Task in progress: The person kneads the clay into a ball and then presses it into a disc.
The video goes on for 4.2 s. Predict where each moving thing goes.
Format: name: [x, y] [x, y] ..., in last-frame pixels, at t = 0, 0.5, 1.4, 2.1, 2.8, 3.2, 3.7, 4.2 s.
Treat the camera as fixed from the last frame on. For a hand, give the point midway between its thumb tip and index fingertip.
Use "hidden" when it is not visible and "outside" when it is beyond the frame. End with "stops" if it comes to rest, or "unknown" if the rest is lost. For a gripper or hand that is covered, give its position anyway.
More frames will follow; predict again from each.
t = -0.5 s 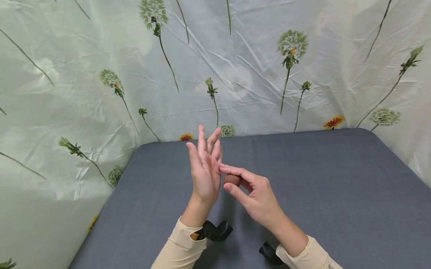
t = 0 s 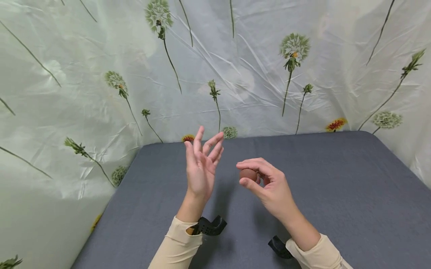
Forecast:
brown clay lump: [248, 176] [257, 170] [277, 182] [288, 196] hidden hidden hidden hidden
left hand: [192, 132] [198, 139] [207, 158] [201, 165] [204, 164] [204, 161] [207, 156] [202, 154]
right hand: [236, 175] [249, 169] [274, 184] [285, 199] [253, 180] [248, 185] [244, 185] [244, 184]

